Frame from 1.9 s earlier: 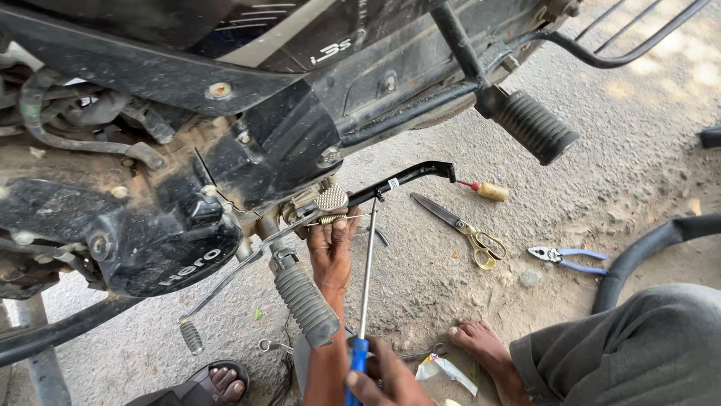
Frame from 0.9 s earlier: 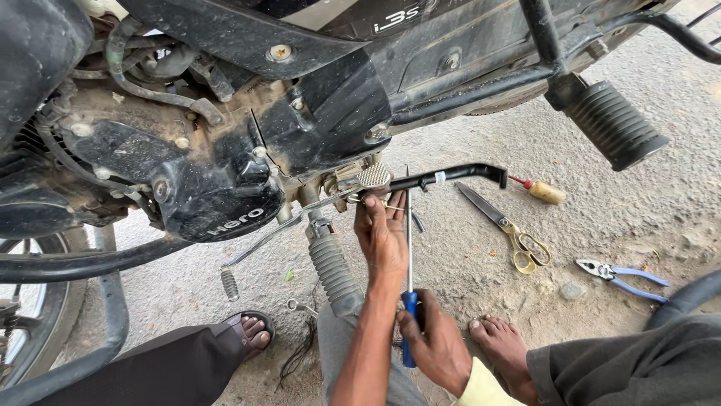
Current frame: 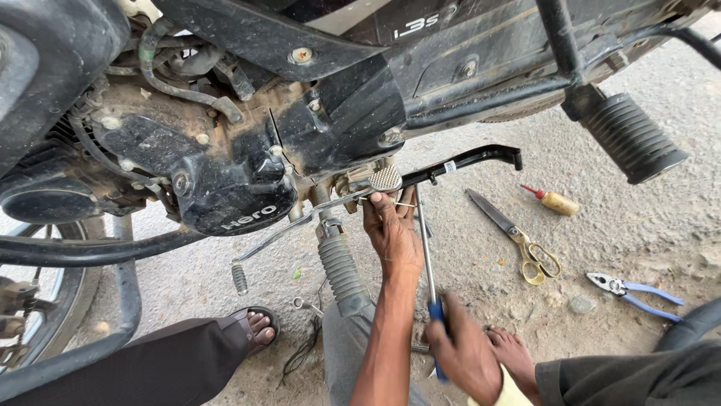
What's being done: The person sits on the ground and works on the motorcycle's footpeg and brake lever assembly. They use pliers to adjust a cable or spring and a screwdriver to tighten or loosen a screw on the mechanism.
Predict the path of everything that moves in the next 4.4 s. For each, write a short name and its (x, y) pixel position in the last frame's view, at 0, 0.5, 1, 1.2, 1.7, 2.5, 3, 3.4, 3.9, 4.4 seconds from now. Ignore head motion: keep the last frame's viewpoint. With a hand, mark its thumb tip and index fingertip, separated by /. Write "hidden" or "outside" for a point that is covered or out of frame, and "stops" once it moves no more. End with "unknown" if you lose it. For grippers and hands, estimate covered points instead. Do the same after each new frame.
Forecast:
blue-handled screwdriver: (430, 284) (503, 204) (489, 171) (485, 169) (474, 151) (453, 130) (430, 289) (411, 286) (405, 277) (415, 254)
metal spring with hooked ends: (389, 202) (391, 196) (394, 204) (394, 203) (393, 196) (394, 191) (383, 200) (380, 202) (377, 205) (405, 200)
left hand: (375, 197)/(382, 184) (379, 193)/(396, 187) (378, 200)/(390, 183) (377, 202)/(386, 183) (376, 195)/(386, 181) (389, 194)/(395, 187) (386, 198)/(387, 186) (379, 204)/(385, 195) (370, 210)/(380, 212) (340, 190)/(363, 153)
right hand: (433, 322)/(438, 307) (456, 224)/(459, 209) (435, 211)/(434, 201) (431, 209)/(432, 207) (427, 187)/(432, 188) (429, 181)/(443, 179) (429, 315)/(410, 323) (401, 296)/(387, 296) (388, 281)/(373, 285) (386, 252)/(382, 244)

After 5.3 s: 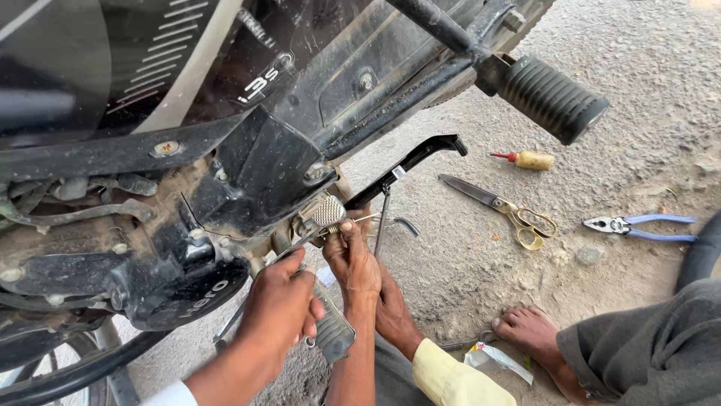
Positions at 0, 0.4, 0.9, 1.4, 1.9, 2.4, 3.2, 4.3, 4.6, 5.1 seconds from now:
blue-handled screwdriver: (376, 248) (390, 267) (405, 269) (464, 219) (456, 269) (456, 269) hidden hidden hidden (469, 249)
metal spring with hooked ends: (341, 227) (340, 228) (342, 225) (398, 209) (456, 192) (447, 213) (350, 206) (355, 204) (362, 207) (352, 211)
black side stand: (402, 169) (402, 169) (402, 169) (404, 176) (405, 175) (401, 190) (409, 176) (407, 175) (407, 171) (397, 172)
left hand: (313, 279)/(300, 255) (322, 265)/(317, 250) (320, 244)/(318, 243) (355, 203)/(336, 195) (358, 213)/(334, 200) (353, 225)/(355, 215) (346, 225)/(352, 214) (346, 220)/(350, 207) (344, 212)/(342, 201) (343, 211)/(331, 199)
right hand: (346, 269)/(353, 236) (374, 273)/(380, 258) (390, 262)/(391, 260) (455, 233)/(460, 230) (445, 193)/(455, 177) (451, 205)/(444, 203) (361, 206)/(367, 199) (372, 193)/(377, 188) (399, 215)/(397, 195) (455, 273)/(457, 264)

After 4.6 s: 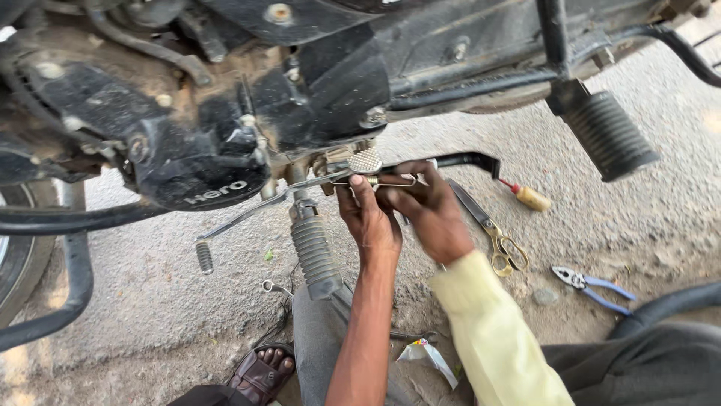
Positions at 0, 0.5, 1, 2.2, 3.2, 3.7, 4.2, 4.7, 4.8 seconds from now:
blue-handled pliers: (589, 286) (589, 286) (595, 286) hidden (445, 235) (446, 219) (443, 211) (449, 210) (451, 212)
metal spring with hooked ends: (373, 180) (362, 180) hidden hidden (363, 203) (369, 203) stops
left hand: (355, 178)/(355, 168) (355, 177)/(345, 162) (351, 174)/(333, 164) unknown
right hand: (405, 201)/(410, 183) (423, 276)/(427, 269) (584, 283)/(626, 286) unknown

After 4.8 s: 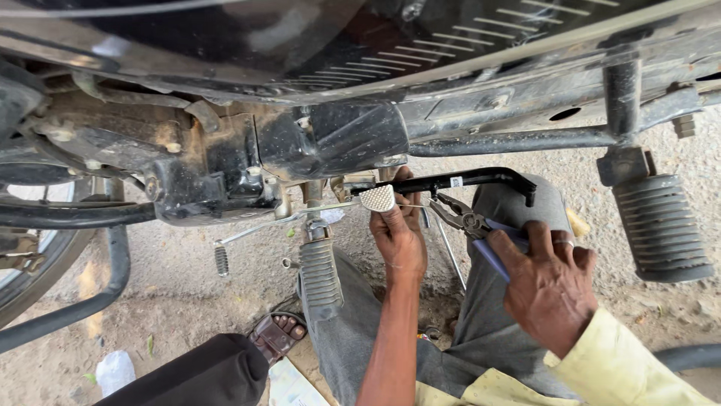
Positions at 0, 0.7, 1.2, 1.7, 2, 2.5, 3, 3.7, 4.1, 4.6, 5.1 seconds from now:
blue-handled pliers: (479, 231) (473, 233) (482, 226) (472, 202) (482, 229) (477, 232) (481, 234) (487, 232) (481, 236) (470, 234) (490, 235)
metal spring with hooked ends: (395, 206) (402, 208) (407, 206) (415, 200) (410, 204) stops
left hand: (392, 205)/(405, 206) (396, 204)/(409, 205) (402, 203)/(414, 204) (405, 195)/(412, 180) (398, 198)/(413, 185) (400, 206)/(418, 209) (401, 203)/(421, 205) (400, 201)/(412, 182) (400, 207)/(421, 202) (403, 204)/(420, 197) (404, 204)/(420, 193)
right hand: (517, 283)/(495, 230) (489, 286)/(484, 239) (502, 274)/(494, 237) (504, 258)/(492, 208) (515, 286)/(501, 228) (479, 294)/(487, 234) (505, 296)/(496, 243) (521, 296)/(505, 237) (509, 309)/(498, 250) (498, 301)/(502, 239) (523, 300)/(516, 251)

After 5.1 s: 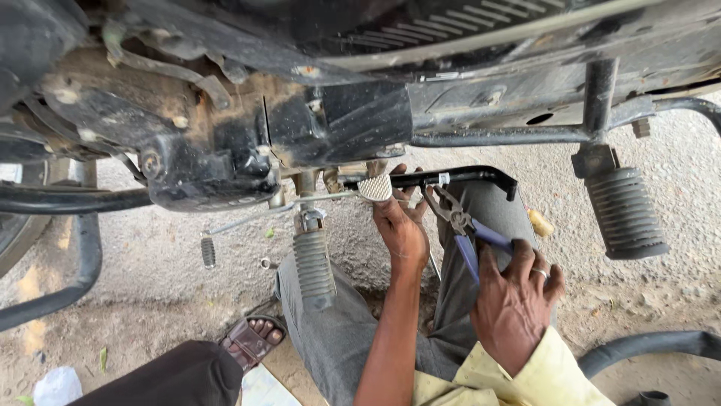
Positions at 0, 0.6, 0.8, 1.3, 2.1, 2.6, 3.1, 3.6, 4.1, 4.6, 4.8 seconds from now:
blue-handled pliers: (464, 228) (459, 230) (455, 230) (459, 230) (468, 226) (465, 224) (469, 223) (457, 215) stops
metal spring with hooked ends: (394, 200) (393, 200) (394, 199) (397, 198) (405, 197) (404, 195) (407, 197) (407, 196) (407, 191) (369, 195) (370, 195)
left hand: (384, 197)/(399, 187) (386, 196)/(402, 195) (386, 198)/(404, 196) (388, 200)/(407, 195) (390, 191)/(405, 189) (388, 193)/(407, 192) (387, 197)/(405, 181) (382, 190)/(406, 172) (391, 189)/(404, 186) (364, 190)/(370, 195) (367, 189)/(371, 191)
right hand: (495, 288)/(489, 242) (492, 290)/(484, 247) (480, 285)/(479, 250) (486, 278)/(478, 247) (505, 272)/(494, 234) (492, 272)/(492, 237) (486, 288)/(488, 230) (475, 274)/(488, 237) (480, 259)/(482, 227) (489, 264)/(477, 228) (494, 261)/(479, 230)

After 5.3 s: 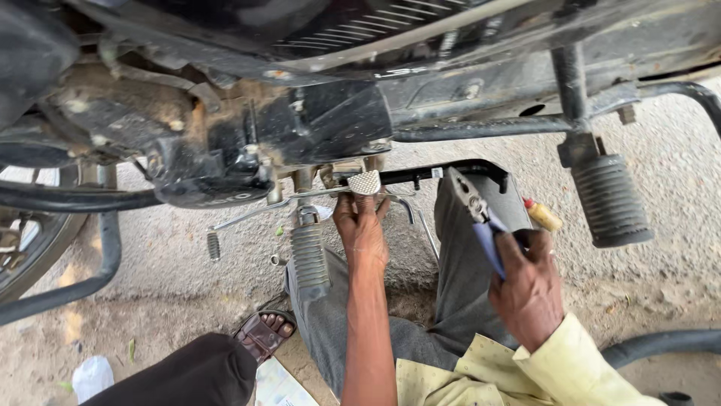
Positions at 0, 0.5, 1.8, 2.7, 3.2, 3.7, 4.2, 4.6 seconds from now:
blue-handled pliers: (481, 217) (453, 224) (461, 219) (447, 223) (443, 221) (445, 223) (423, 179) (445, 182)
right hand: (499, 278)/(500, 232) (483, 269)/(477, 236) (484, 282)/(479, 235) (468, 274)/(469, 235) (457, 277)/(468, 238) (462, 270)/(461, 239) (460, 201)/(450, 172) (472, 233)/(466, 190)

